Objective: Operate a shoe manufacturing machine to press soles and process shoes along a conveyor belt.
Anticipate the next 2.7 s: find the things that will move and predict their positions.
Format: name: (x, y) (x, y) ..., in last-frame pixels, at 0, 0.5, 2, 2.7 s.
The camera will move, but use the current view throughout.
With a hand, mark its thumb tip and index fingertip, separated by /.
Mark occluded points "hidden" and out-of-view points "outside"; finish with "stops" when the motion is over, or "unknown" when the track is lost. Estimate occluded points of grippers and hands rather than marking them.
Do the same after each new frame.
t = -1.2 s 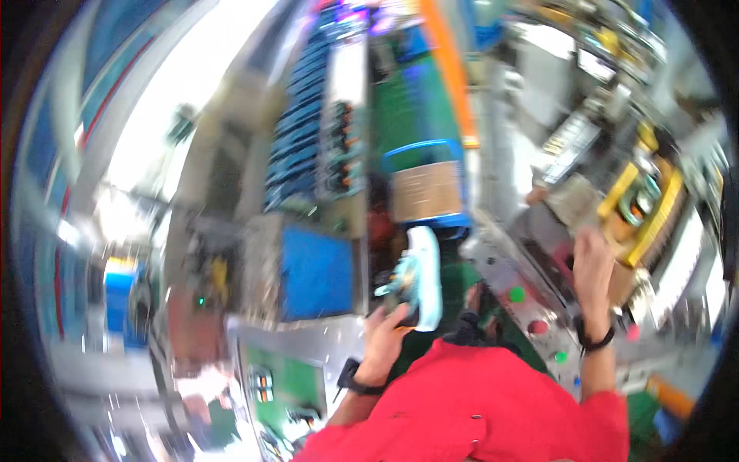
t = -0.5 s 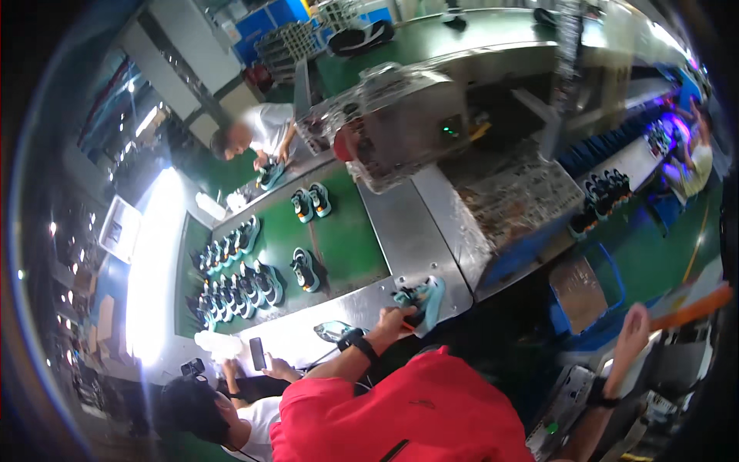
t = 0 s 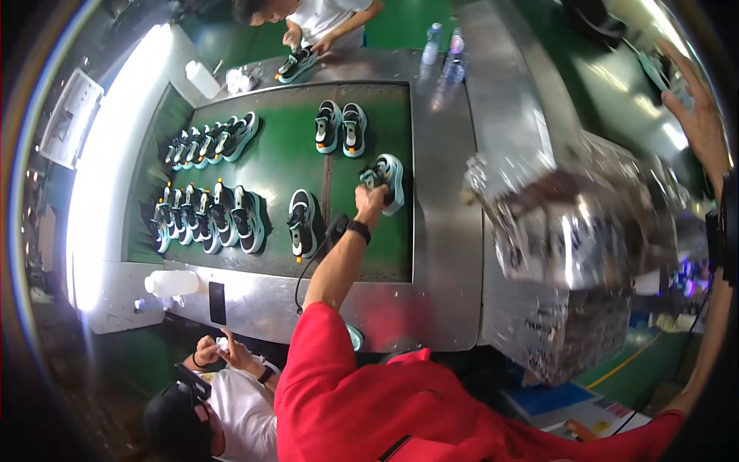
light blue and black sneaker: (385, 182) (383, 126) hidden hidden
light blue and black sneaker: (663, 72) (630, 38) outside outside
left hand: (384, 187)/(378, 191) (415, 188)/(392, 170) outside outside

